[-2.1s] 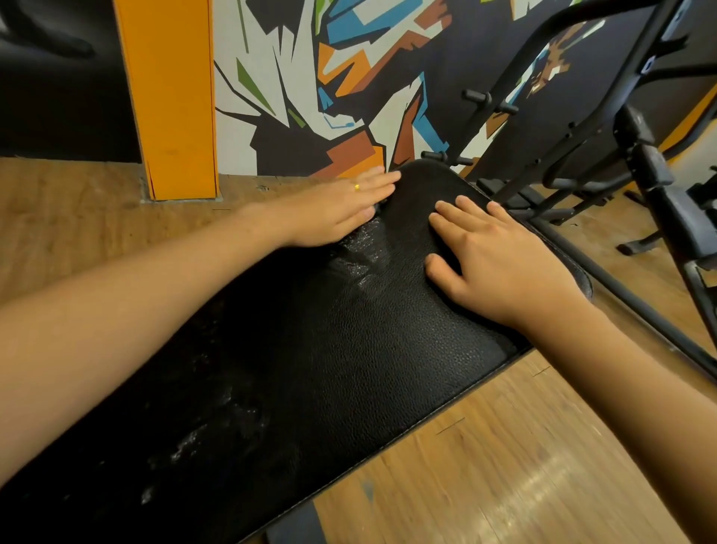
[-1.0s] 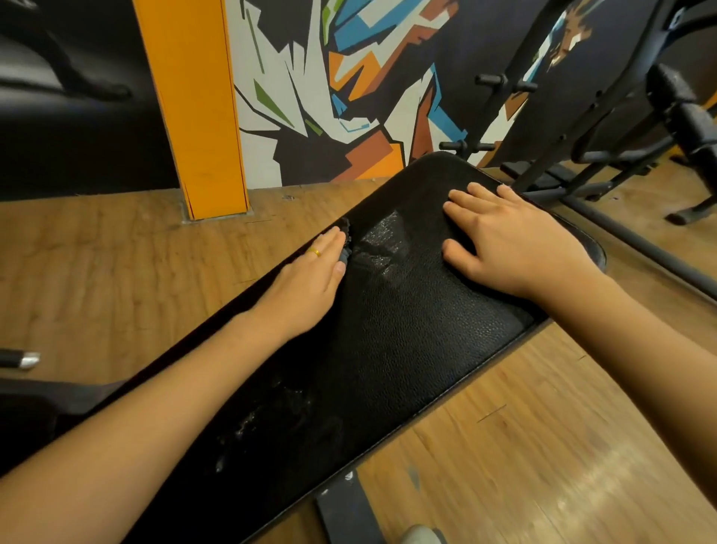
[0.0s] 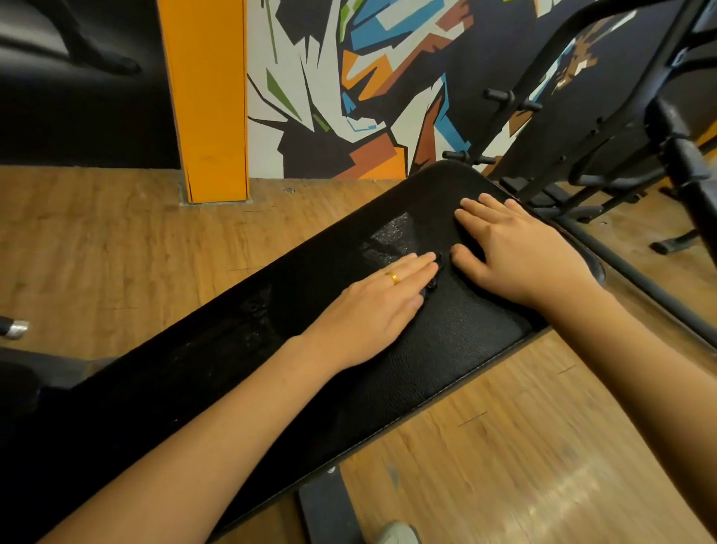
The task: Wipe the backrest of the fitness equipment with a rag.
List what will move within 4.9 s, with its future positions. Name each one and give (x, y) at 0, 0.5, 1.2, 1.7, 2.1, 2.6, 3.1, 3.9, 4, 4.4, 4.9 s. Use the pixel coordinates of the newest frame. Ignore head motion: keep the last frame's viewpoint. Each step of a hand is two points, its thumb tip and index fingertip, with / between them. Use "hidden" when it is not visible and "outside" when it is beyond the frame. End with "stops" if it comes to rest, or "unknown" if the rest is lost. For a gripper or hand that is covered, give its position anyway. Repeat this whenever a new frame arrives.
small grey and purple rag: (430, 280) (415, 283) (355, 280) (341, 228) (344, 265) (361, 261) (368, 244) (382, 274) (379, 268) (358, 265) (376, 227)
left hand: (417, 293)/(433, 257) (390, 296)/(414, 265) (350, 296)/(356, 263) (347, 239)/(341, 221) (374, 267)/(341, 220) (369, 264)/(343, 233) (371, 243)/(345, 225) (391, 276)/(360, 242) (379, 269)/(361, 233) (364, 269)/(372, 226) (370, 230)/(390, 203)
right hand: (451, 245)/(457, 204) (457, 245)/(463, 215) (456, 245)/(462, 215) (455, 242)/(459, 217) (456, 244)/(460, 217) (458, 243)/(461, 222) (456, 243)/(459, 218) (455, 243)/(460, 218) (455, 243)/(459, 217) (459, 242)/(464, 229) (458, 241)/(459, 220)

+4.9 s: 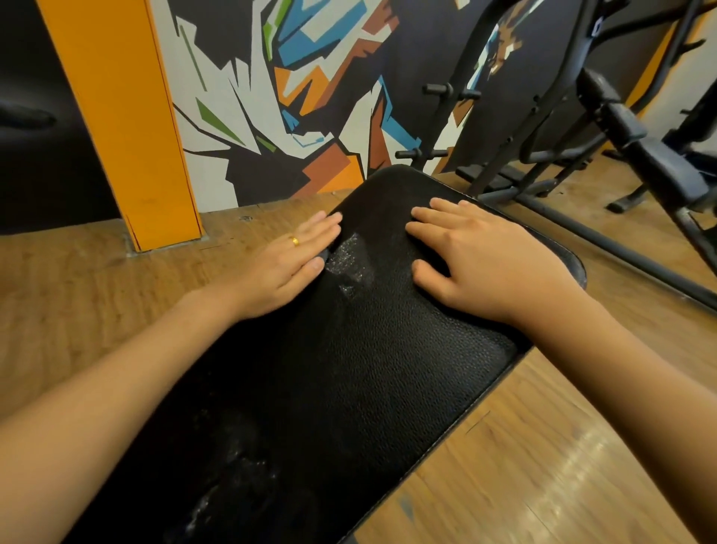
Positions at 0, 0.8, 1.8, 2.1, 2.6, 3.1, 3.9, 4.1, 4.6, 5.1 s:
small grey and purple rag: (325, 255) (341, 242) (331, 261) (337, 320) (343, 266) (346, 260) (377, 323) (375, 297) (371, 309) (354, 284)
left hand: (318, 260)/(336, 225) (336, 247)/(355, 211) (326, 267)/(322, 229) (345, 321)/(316, 279) (340, 268)/(311, 244) (343, 262)/(317, 244) (379, 331)/(373, 280) (376, 302)/(369, 260) (373, 312)/(364, 263) (342, 243)/(303, 220)

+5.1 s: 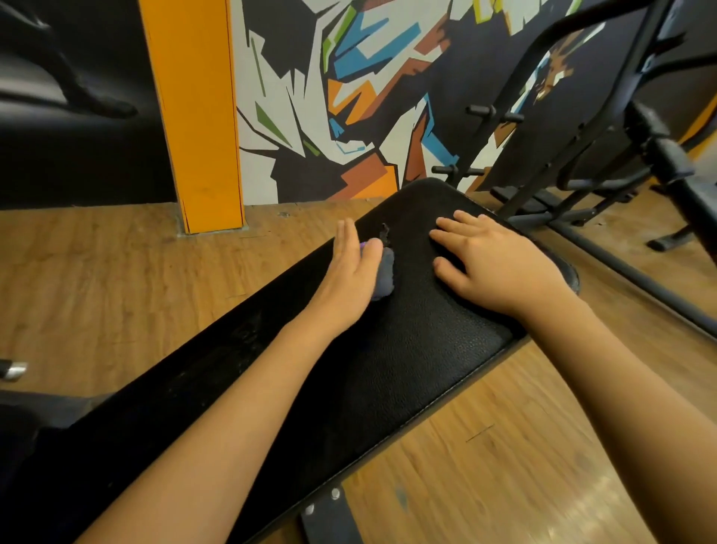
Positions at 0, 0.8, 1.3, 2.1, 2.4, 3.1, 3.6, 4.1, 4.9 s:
small grey and purple rag: (382, 273) (380, 238) (406, 200) (527, 309) (487, 249) (431, 273) (342, 327) (324, 370) hidden
left hand: (377, 237)/(346, 215) (320, 303)/(305, 271) (320, 304)/(305, 272) (320, 304)/(304, 275) (319, 304)/(306, 275) (193, 361)/(180, 333) (134, 456)/(118, 433) (134, 457)/(115, 434) (99, 492)/(86, 467)
right hand: (435, 257)/(430, 232) (369, 280)/(370, 237) (406, 206)/(417, 196) (524, 314)/(530, 270) (479, 238)/(484, 238) (420, 289)/(424, 246) (342, 338)/(344, 306) (335, 395)/(332, 356) outside/(170, 528)

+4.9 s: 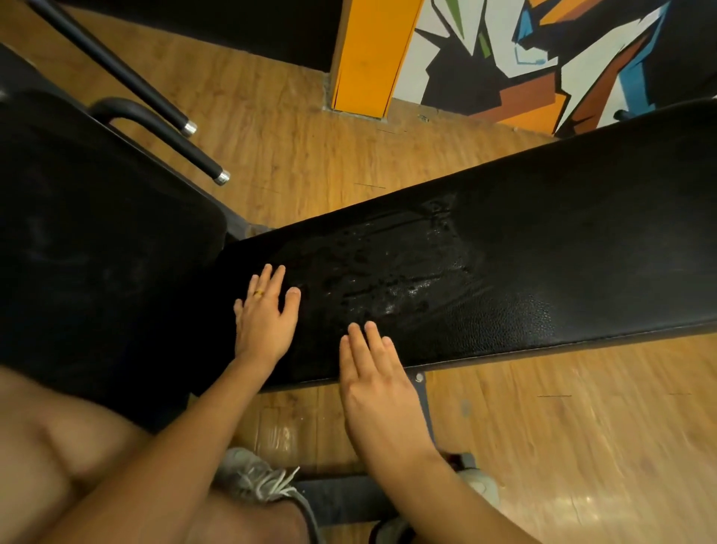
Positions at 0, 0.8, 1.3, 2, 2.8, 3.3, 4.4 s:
small grey and purple rag: hidden hidden (343, 286) (341, 263) hidden hidden (373, 324)
right hand: (359, 379)/(355, 331) (333, 247)/(344, 214) (335, 334)/(344, 294) (332, 306)/(341, 265) (327, 288)/(338, 251) (329, 281)/(337, 244) (397, 351)/(384, 308)

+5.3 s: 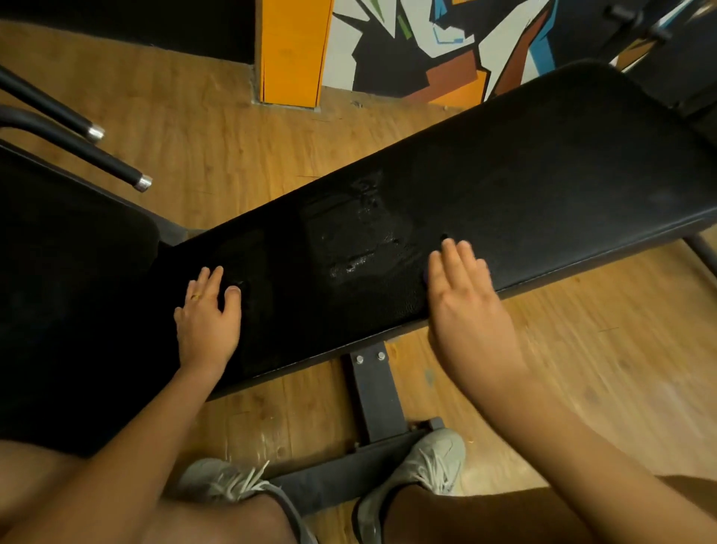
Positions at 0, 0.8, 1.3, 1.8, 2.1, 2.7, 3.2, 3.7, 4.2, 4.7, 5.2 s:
small grey and purple rag: (429, 273) (408, 269) (403, 228) (390, 193) (400, 225) (389, 200) (382, 194) (385, 174) (362, 176) (275, 214) (392, 172)
right hand: (451, 305)/(441, 253) (430, 300)/(419, 256) (411, 240)/(414, 208) (397, 198)/(403, 176) (406, 236)/(411, 213) (395, 210)/(398, 189) (390, 200)/(378, 175) (381, 174)/(351, 162) (361, 178)/(335, 171) (281, 210)/(262, 206) (399, 180)/(381, 158)

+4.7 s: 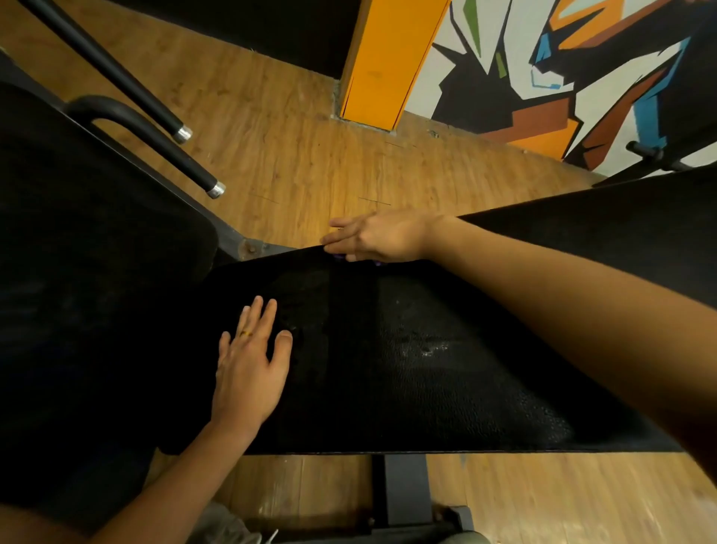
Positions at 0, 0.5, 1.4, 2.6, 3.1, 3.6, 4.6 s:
small grey and purple rag: (345, 257) (495, 243) (427, 390) (374, 267) (370, 235) (370, 300) (392, 352)
right hand: (354, 256)/(332, 244) (504, 256)/(484, 224) (441, 454)/(443, 383) (347, 310)/(366, 271) (341, 271)/(364, 236) (336, 352)/(359, 306) (402, 425)/(396, 377)

